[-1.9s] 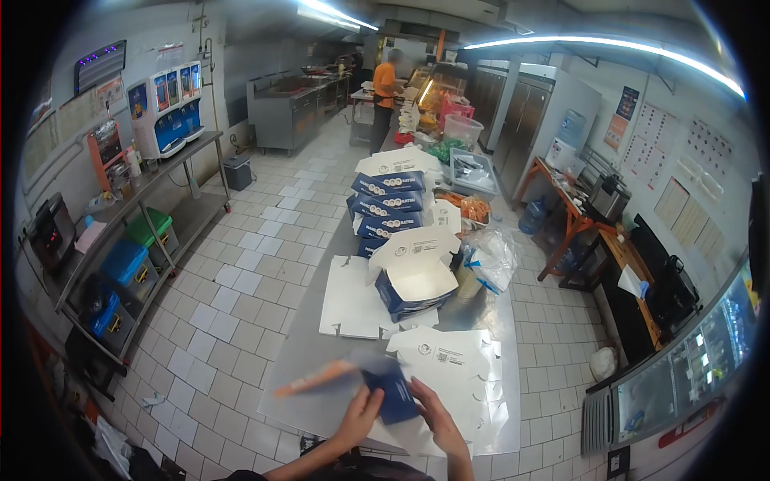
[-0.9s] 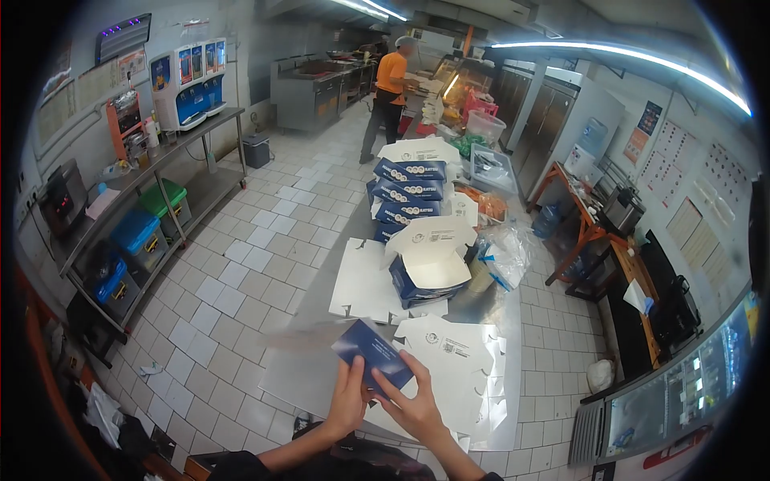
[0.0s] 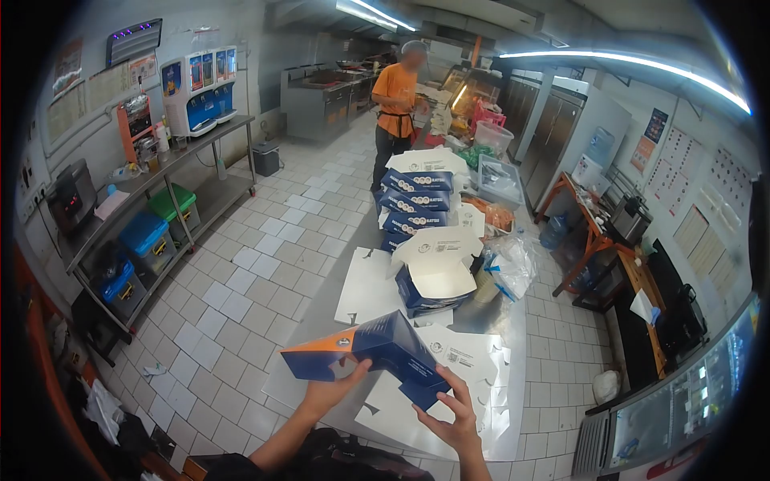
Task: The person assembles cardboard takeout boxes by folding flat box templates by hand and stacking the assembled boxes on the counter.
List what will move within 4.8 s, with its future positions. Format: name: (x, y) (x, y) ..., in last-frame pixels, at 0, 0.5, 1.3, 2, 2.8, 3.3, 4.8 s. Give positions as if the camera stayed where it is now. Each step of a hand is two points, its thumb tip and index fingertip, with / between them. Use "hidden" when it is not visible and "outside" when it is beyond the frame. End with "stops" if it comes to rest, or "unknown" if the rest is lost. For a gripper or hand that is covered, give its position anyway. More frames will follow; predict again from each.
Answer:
blue and white cardboard takeout box: (379, 352) (408, 368) (381, 370) (364, 375) (377, 340) (443, 244) (440, 256)
blue and white cardboard takeout box: (451, 379) (451, 379) (451, 379) (451, 379) (451, 379) (451, 379) (415, 391)
left hand: (368, 365)/(356, 356) (381, 366)/(391, 363) (368, 369)/(375, 361) (353, 367)/(360, 364) (355, 369)/(363, 360) (314, 381)/(323, 376) (387, 406)/(384, 400)
right hand: (414, 408)/(437, 391) (406, 411)/(426, 391) (387, 417)/(404, 397) (362, 410)/(387, 389) (428, 354)/(439, 344) (491, 259)/(485, 262) (376, 460)/(369, 439)

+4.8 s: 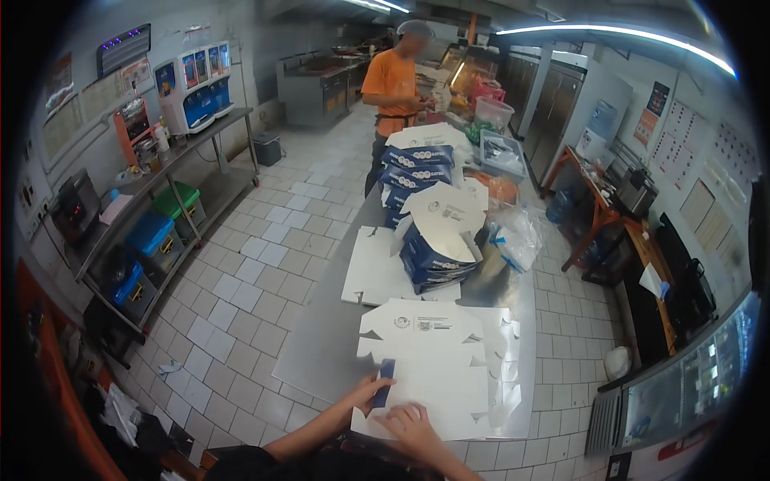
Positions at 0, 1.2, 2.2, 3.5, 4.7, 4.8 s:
blue and white cardboard takeout box: (423, 367) (252, 354) (409, 349) (497, 350) (467, 339) (469, 338)
left hand: (395, 383)/(393, 377) (299, 398)/(293, 394) (376, 395)/(388, 356) (432, 354)/(434, 331) (441, 308)/(458, 308) (445, 310)/(459, 309)
right hand: (385, 439)/(378, 417) (318, 432)/(323, 433) (421, 384)/(428, 377) (522, 368)/(515, 341) (487, 394)/(499, 372) (483, 399)/(496, 374)

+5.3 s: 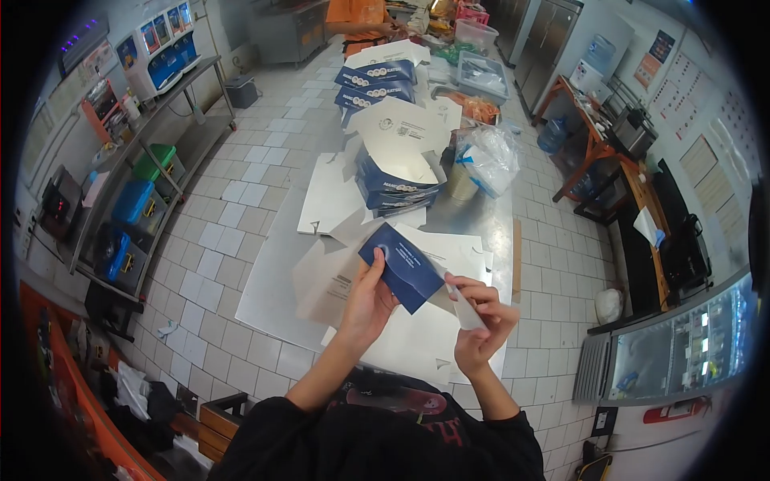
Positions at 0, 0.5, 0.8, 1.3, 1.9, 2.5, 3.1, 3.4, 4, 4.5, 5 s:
blue and white cardboard takeout box: (391, 274) (396, 281) (407, 274) (403, 269) (399, 227) (399, 129) stops
blue and white cardboard takeout box: (431, 325) (431, 325) (431, 325) (431, 325) (431, 325) (431, 325) (382, 214) (371, 217) (376, 227) (365, 189) (368, 198)
left hand: (374, 250)/(390, 241) (385, 268)/(390, 253) (368, 267)/(396, 251) (407, 290)/(390, 279) (426, 298)/(418, 266) (345, 330)/(335, 313) (346, 297)/(351, 298) (344, 298)/(350, 298) (346, 293)/(355, 293) (365, 280)/(378, 286) (393, 283)/(389, 281)
right hand: (461, 354)/(475, 312) (407, 324)/(415, 303) (420, 306)/(450, 268) (441, 306)/(466, 273) (448, 233)/(466, 216) (402, 298)/(406, 273) (388, 340)/(384, 331) (375, 346)/(376, 326) (405, 324)/(407, 331) (386, 345)/(368, 331) (394, 323)/(400, 327)

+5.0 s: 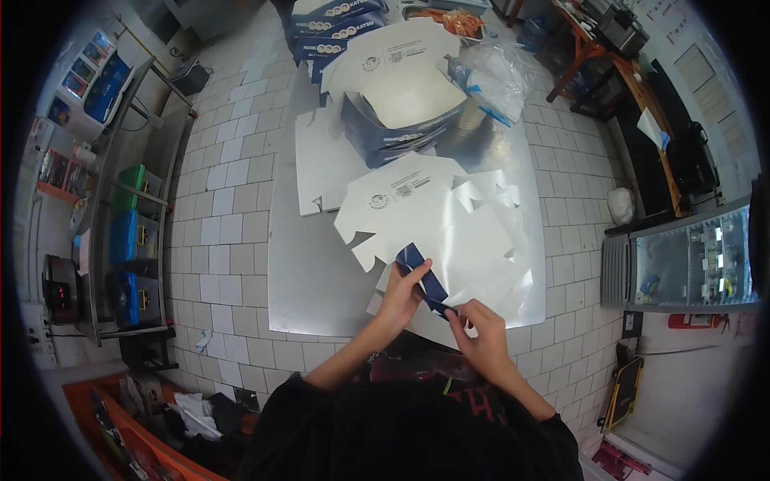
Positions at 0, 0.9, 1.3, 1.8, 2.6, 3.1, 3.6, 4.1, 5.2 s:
blue and white cardboard takeout box: (423, 247) (413, 207) (457, 259) (490, 230) (468, 247) (425, 255) (390, 272) (403, 261) (320, 245)
left hand: (433, 263)/(424, 255) (454, 276)/(427, 266) (465, 314)/(446, 240) (442, 290)/(431, 225) (420, 299)/(396, 227) (326, 261)/(359, 255) (324, 293)/(327, 254) (355, 280)/(344, 247) (287, 207)/(313, 184)
right hand: (450, 316)/(457, 318) (467, 305)/(469, 303) (460, 292)/(465, 292) (493, 267)/(496, 258) (443, 267)/(446, 255) (483, 294)/(480, 264) (446, 318)/(442, 266) (436, 282)/(456, 246) (397, 316)/(366, 305)

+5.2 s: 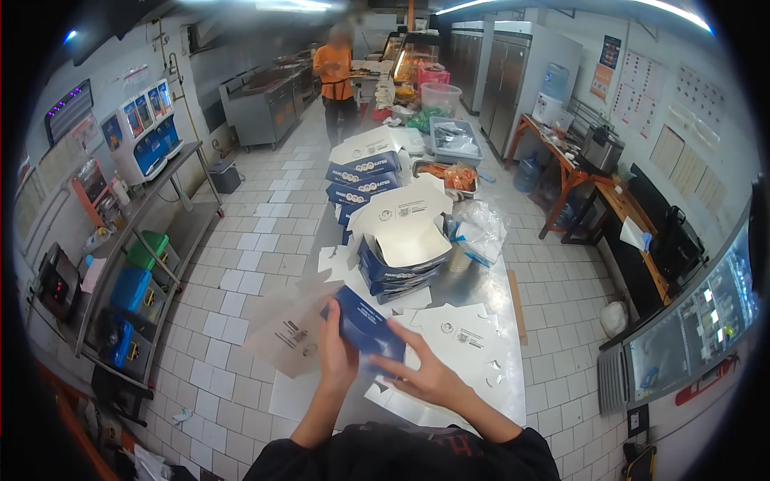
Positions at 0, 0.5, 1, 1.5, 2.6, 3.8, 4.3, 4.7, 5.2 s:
blue and white cardboard takeout box: (343, 331) (363, 335) (377, 333) (403, 324) (388, 254) (404, 223) stops
blue and white cardboard takeout box: (451, 349) (451, 349) (451, 349) (451, 349) (451, 349) (407, 350) (407, 338) (441, 334) (405, 384)
left hand: (330, 300)/(345, 292) (358, 308)/(367, 298) (361, 306)/(370, 306) (338, 307)/(360, 308) (380, 313)/(375, 307) (380, 376)/(396, 379) (409, 366)/(401, 360) (430, 384)/(421, 375) (434, 416)/(433, 353)
right hand: (388, 379)/(371, 360) (436, 377)/(415, 358) (412, 373)/(399, 354) (416, 357)/(432, 332) (441, 243)/(440, 243) (415, 424)/(391, 402) (407, 420)/(411, 415) (430, 404)/(438, 409) (449, 380)/(444, 370)

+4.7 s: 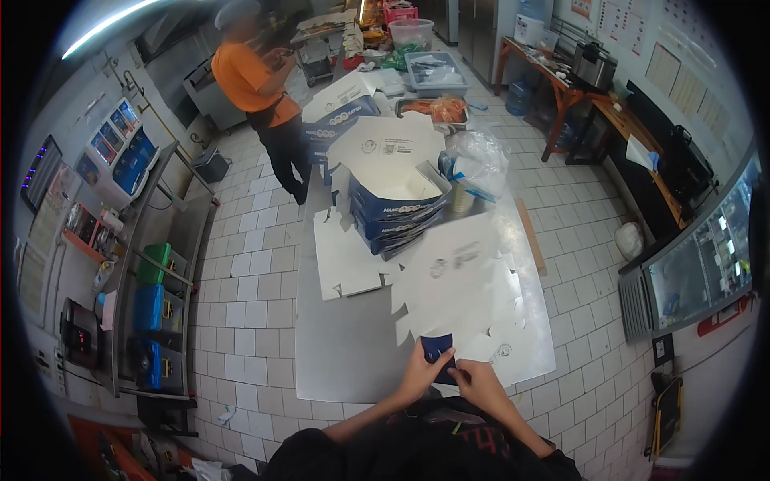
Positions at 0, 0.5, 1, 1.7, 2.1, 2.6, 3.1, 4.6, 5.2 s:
blue and white cardboard takeout box: (451, 295) (442, 342) (279, 372) (269, 427) (250, 444) (275, 444) (266, 473) (250, 430) (265, 359)
left hand: (449, 348)/(438, 338) (455, 391)/(445, 319) (314, 430)/(262, 417) (309, 459)/(239, 463) outside outside/(251, 478) (280, 456)/(264, 447) (260, 425)/(263, 408) (284, 370)/(279, 374)
right hand: (451, 370)/(461, 375) (467, 348)/(461, 336) (355, 347)/(345, 340) (285, 418)/(277, 400) (296, 381)/(291, 376) (306, 396)/(304, 386) (286, 456)/(273, 437) (291, 422)/(259, 395) (325, 368)/(303, 341)

